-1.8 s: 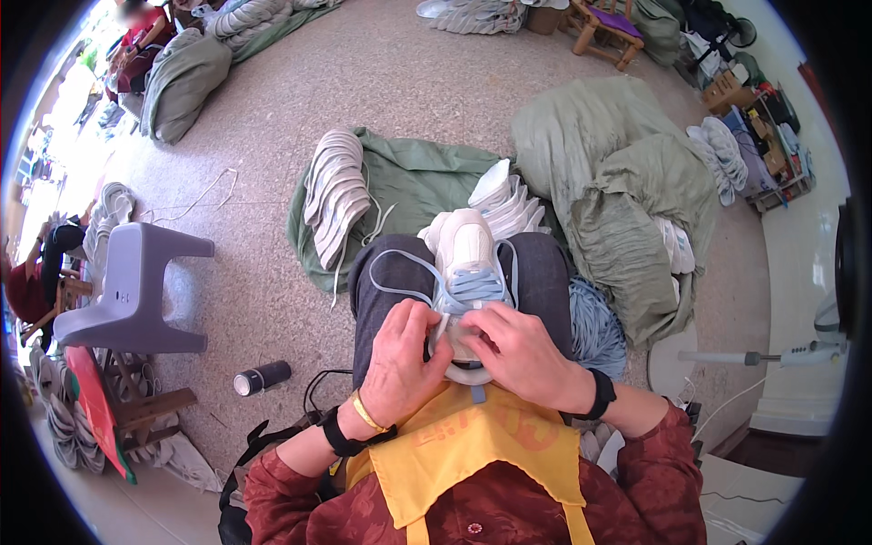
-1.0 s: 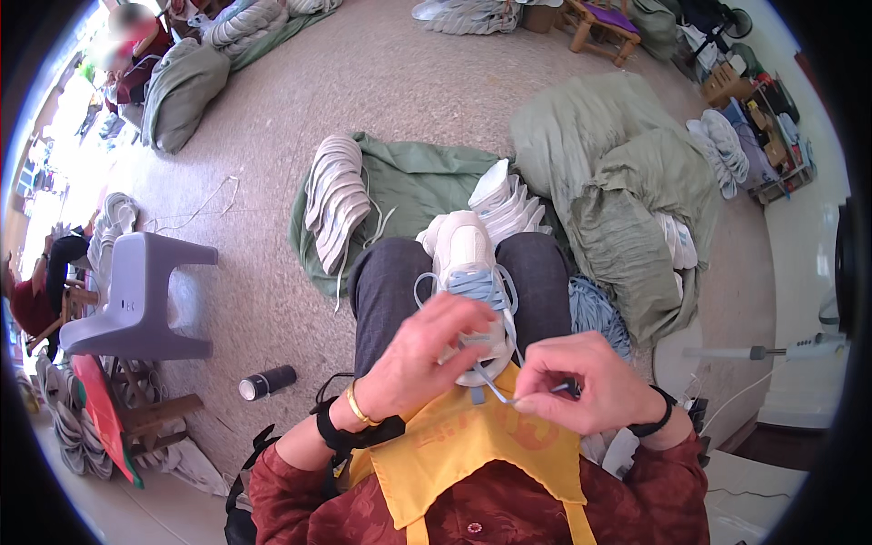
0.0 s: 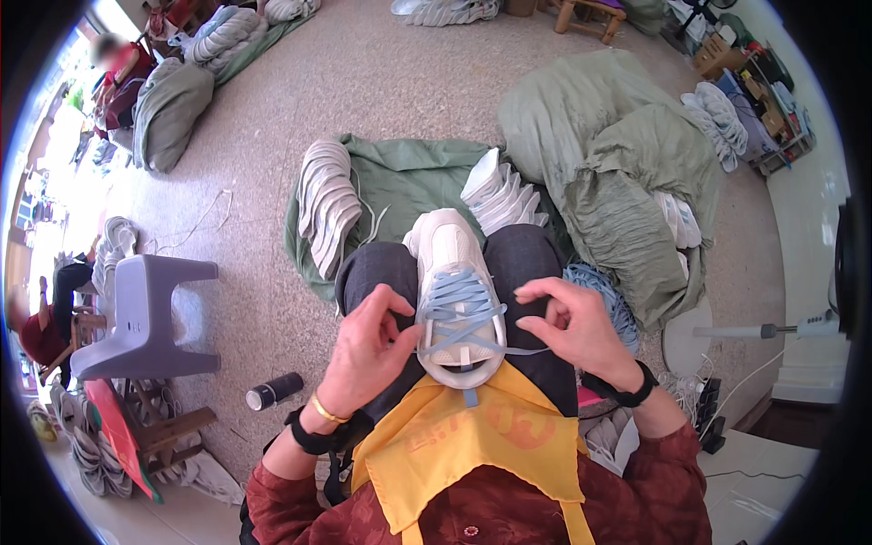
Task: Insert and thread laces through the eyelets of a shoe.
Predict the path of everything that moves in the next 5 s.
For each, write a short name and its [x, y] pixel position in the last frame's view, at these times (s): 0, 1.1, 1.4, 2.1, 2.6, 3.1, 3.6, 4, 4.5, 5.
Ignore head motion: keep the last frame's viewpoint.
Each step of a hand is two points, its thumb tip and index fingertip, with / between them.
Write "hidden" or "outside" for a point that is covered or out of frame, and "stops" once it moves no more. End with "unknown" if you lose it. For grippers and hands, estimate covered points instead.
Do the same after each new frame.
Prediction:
left hand: [418, 330]/[404, 320] [411, 321]/[414, 314] [412, 326]/[418, 323] [416, 329]/[419, 320] [411, 327]/[417, 313] [412, 365]/[398, 345] [402, 358]/[391, 359] [359, 362]/[351, 363] [311, 377]/[305, 376] [389, 318]/[381, 327]
right hand: [527, 322]/[525, 298] [509, 321]/[510, 309] [510, 331]/[508, 318] [519, 329]/[519, 305] [515, 307]/[518, 300] [524, 352]/[524, 342] [547, 330]/[547, 323] [583, 309]/[581, 301] [580, 325]/[581, 320] [531, 287]/[531, 290]

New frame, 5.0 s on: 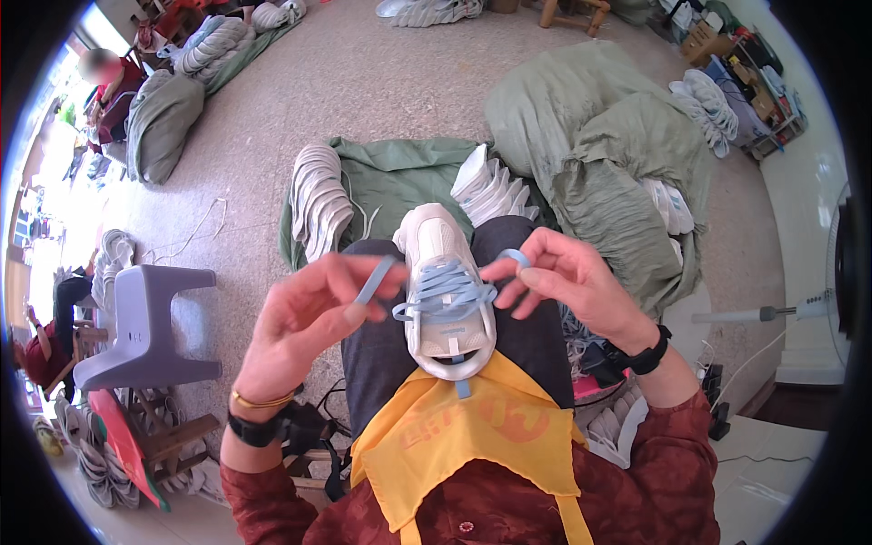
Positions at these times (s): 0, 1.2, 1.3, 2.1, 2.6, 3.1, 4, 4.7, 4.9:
left hand: [375, 307]/[368, 316] [392, 340]/[387, 335] [393, 337]/[387, 333] [408, 330]/[402, 329] [411, 327]/[402, 325] [419, 338]/[408, 331] [414, 338]/[408, 329] [417, 341]/[404, 333] [428, 350]/[411, 345]
right hand: [517, 274]/[518, 277] [490, 312]/[495, 303] [492, 312]/[498, 303] [501, 324]/[506, 304] [500, 325]/[500, 305] [501, 328]/[495, 317] [460, 363]/[465, 355] [487, 333]/[502, 321] [487, 325]/[503, 320]

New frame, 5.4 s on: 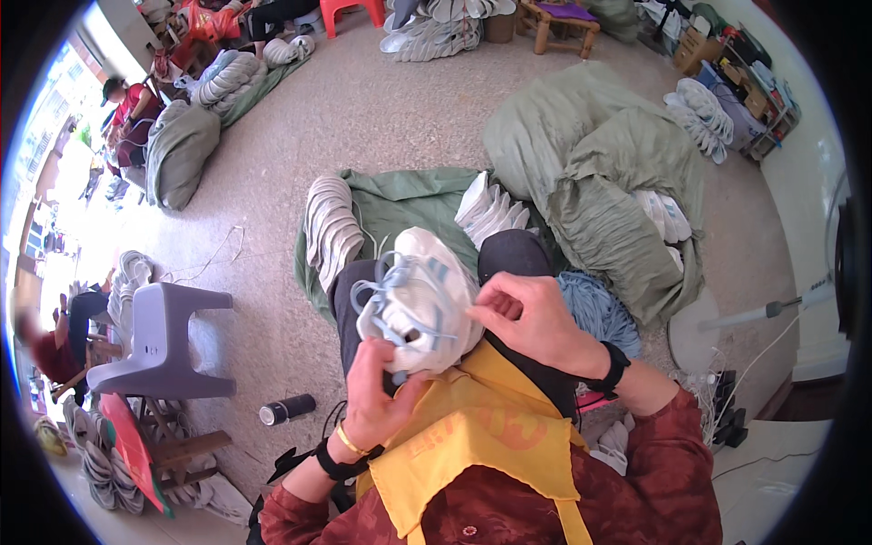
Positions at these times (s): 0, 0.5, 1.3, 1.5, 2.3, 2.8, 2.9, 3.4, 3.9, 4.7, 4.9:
white sneaker upper: [420, 302] [379, 293] [389, 267] [434, 292] hidden hidden hidden hidden hidden hidden hidden
light blue shoelace: [399, 290] [337, 287] [361, 257] [407, 283] hidden hidden hidden hidden hidden hidden hidden
white sneaker upper: hidden [446, 285] [620, 196] [602, 199] [453, 288] [438, 291] stops
left hand: [423, 376]/[401, 361] [380, 358]/[347, 341] [405, 329]/[377, 317] [447, 342]/[428, 326] [441, 353]/[469, 324] [407, 340]/[392, 321] [425, 335]/[412, 312] [413, 338]/[408, 317] [404, 340]/[406, 322] stops
right hand: [471, 315]/[487, 305] [471, 357]/[464, 336] [682, 216]/[662, 214] [667, 217]/[647, 218] [515, 340]/[506, 315] [486, 359]/[481, 351] [483, 356]/[476, 348] [483, 342]/[481, 296] [482, 356]/[474, 309] [561, 313]/[567, 308] [572, 308]/[573, 314]

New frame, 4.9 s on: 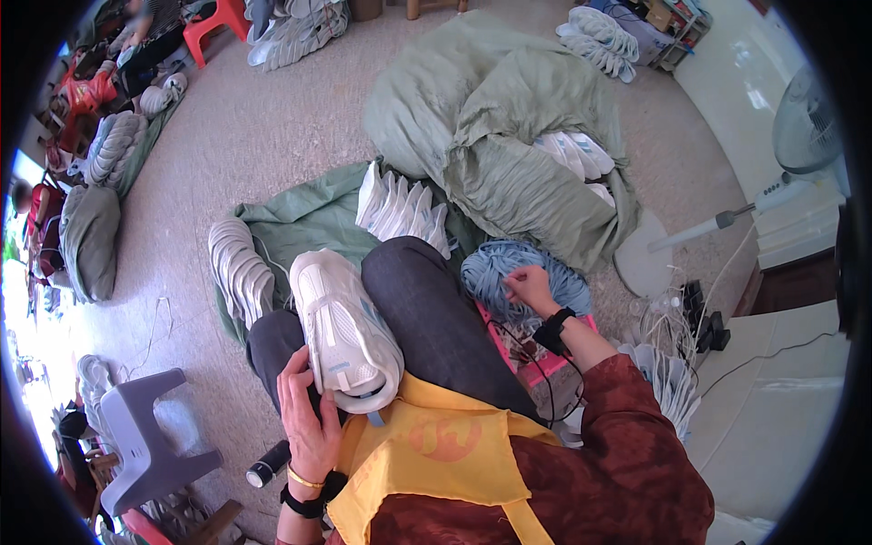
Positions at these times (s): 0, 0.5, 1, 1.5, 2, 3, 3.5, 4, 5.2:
light blue shoelace: [507, 279] [428, 321] [451, 323] [434, 316] [446, 320] [359, 375] [376, 331] [392, 354] [381, 310]
left hand: [325, 391]/[316, 377] [330, 382]/[320, 370] [374, 393]/[380, 403] [296, 401]/[318, 422] [246, 375]/[280, 405] [364, 376]/[357, 382] [336, 359]/[320, 358] [352, 376]/[335, 374] [337, 332]/[318, 346]
right hand: [504, 278]/[507, 284] [429, 329]/[429, 324] [396, 417]/[399, 407] [546, 228]/[540, 232] [607, 235]/[606, 239] [379, 376]/[370, 373] [376, 348]/[377, 328] [391, 367]/[385, 348] [362, 315]/[370, 310]

